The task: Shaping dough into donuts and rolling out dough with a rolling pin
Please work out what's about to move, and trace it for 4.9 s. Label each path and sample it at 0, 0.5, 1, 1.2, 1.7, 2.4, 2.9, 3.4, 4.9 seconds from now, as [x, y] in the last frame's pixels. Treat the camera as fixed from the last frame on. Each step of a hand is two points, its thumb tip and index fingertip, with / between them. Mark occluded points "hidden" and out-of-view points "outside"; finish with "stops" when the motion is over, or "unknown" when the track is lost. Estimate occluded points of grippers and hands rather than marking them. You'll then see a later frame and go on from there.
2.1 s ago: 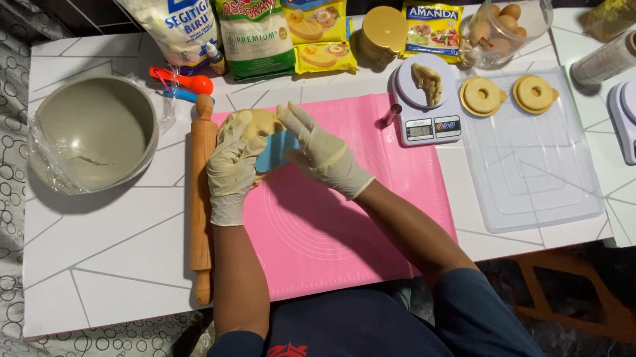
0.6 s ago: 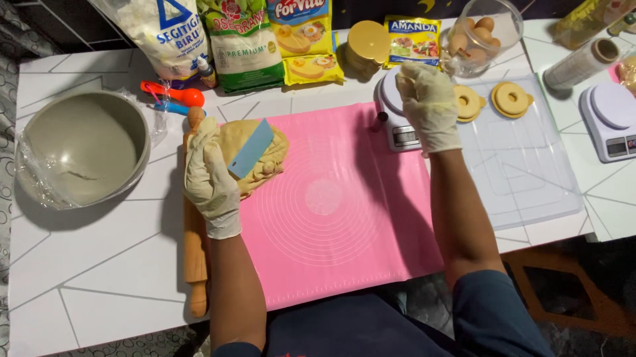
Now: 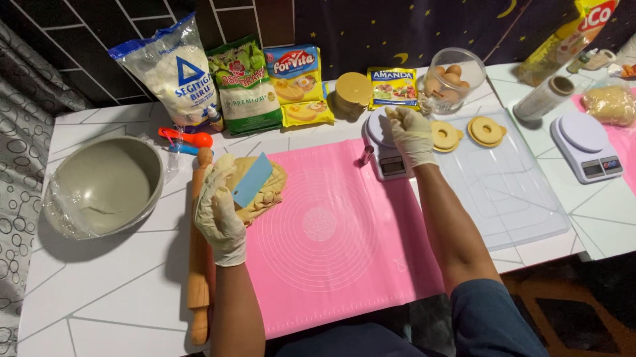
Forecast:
small piece of dough: [394, 115] [344, 208] [339, 205] [339, 204] [337, 205] [343, 195] [349, 211] [351, 210] [356, 206]
left hand: [226, 181]/[229, 167] [275, 209]/[274, 202] [267, 256]/[264, 245] [271, 256]/[269, 245] [274, 254]/[271, 238] [292, 265]/[269, 226] stops
right hand: [393, 118]/[394, 107] [344, 210]/[344, 209] [355, 214]/[340, 203] [341, 233]/[337, 204] [337, 231]/[334, 206] [343, 206]/[345, 218] [366, 234]/[361, 220] [373, 234]/[349, 216] [368, 218]/[356, 210]

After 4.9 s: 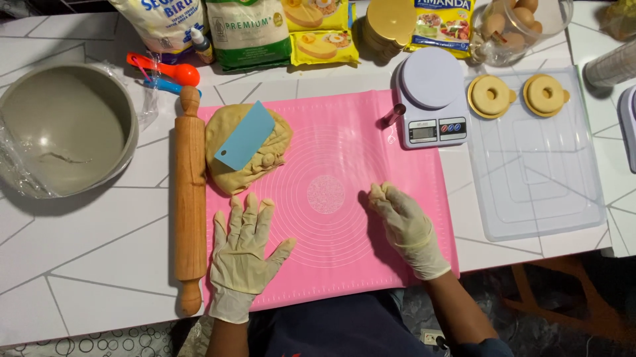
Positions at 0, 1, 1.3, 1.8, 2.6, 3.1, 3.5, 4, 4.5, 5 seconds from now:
small piece of dough: [377, 194] [375, 189] [367, 183] [372, 186] [379, 191] [373, 193] [367, 187] [364, 187] [357, 182] [364, 189]
right hand: [385, 199]/[373, 192] [372, 205]/[365, 185] [368, 190]/[361, 182] [384, 199]/[365, 185] [393, 202]/[379, 197] [385, 181]/[376, 171] [367, 189]/[366, 187] [361, 211]/[353, 188] [363, 192]/[348, 178] [371, 203]/[360, 192]

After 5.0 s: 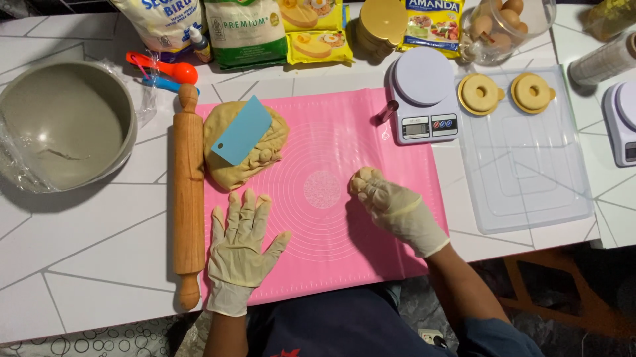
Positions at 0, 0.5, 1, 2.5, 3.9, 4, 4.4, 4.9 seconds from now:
right hand: [367, 197]/[357, 186] [352, 194]/[345, 185] [369, 198]/[360, 179] [368, 199]/[353, 180] [376, 193]/[352, 173] [374, 183]/[348, 162] [373, 184]/[355, 171] [377, 196]/[358, 187]

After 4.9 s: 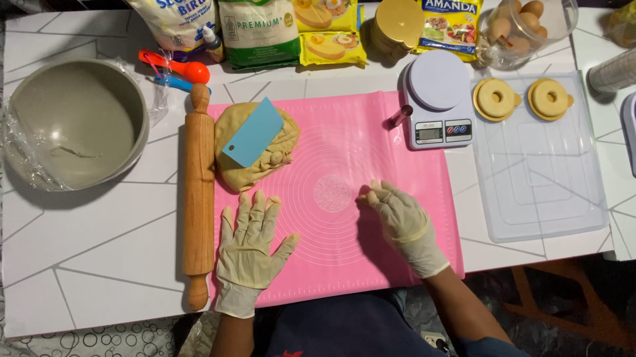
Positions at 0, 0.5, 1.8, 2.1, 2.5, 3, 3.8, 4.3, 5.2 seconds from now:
right hand: [386, 202]/[367, 192] [358, 217]/[357, 188] [394, 206]/[390, 200] [392, 205]/[383, 197] [374, 220]/[380, 215] [365, 218]/[370, 211] [352, 203]/[355, 198] [357, 215]/[360, 215] [377, 210]/[375, 210]

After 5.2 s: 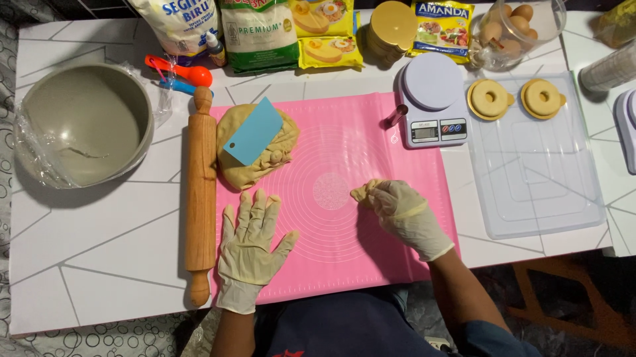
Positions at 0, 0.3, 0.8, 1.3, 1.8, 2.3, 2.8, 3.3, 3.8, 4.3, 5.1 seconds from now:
right hand: [375, 209]/[373, 209] [384, 197]/[381, 198] [371, 195]/[367, 203] [378, 209]/[374, 211] [372, 208]/[372, 211] [375, 210]/[372, 220] [366, 201]/[367, 210] [360, 200]/[360, 201] [360, 205]/[360, 204] [382, 193]/[378, 186] [384, 205]/[378, 200]

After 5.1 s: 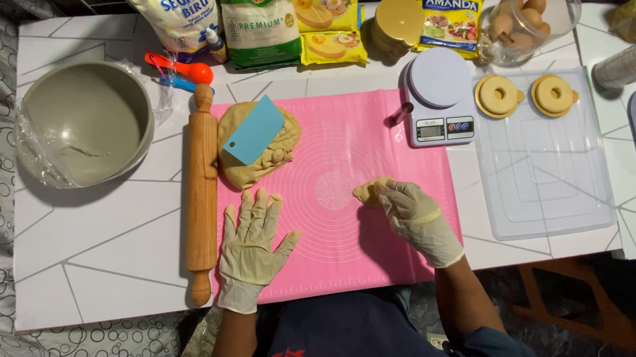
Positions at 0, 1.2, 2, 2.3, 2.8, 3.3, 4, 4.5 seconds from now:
small piece of dough: [373, 192] [375, 188] [376, 189] [376, 187] [371, 188] [378, 197] [423, 199] [392, 202]
left hand: [296, 236]/[277, 197] [298, 234]/[277, 196] [298, 234]/[278, 196] [299, 234]/[278, 195] [298, 234]/[278, 195] [299, 235]/[279, 196] [220, 234]/[174, 219] [225, 223]/[183, 219]
right hand: [388, 204]/[382, 198] [369, 210]/[369, 211] [388, 218]/[382, 210] [380, 219]/[375, 216] [382, 207]/[375, 179] [375, 201]/[370, 194] [443, 185]/[435, 181] [352, 218]/[367, 213]

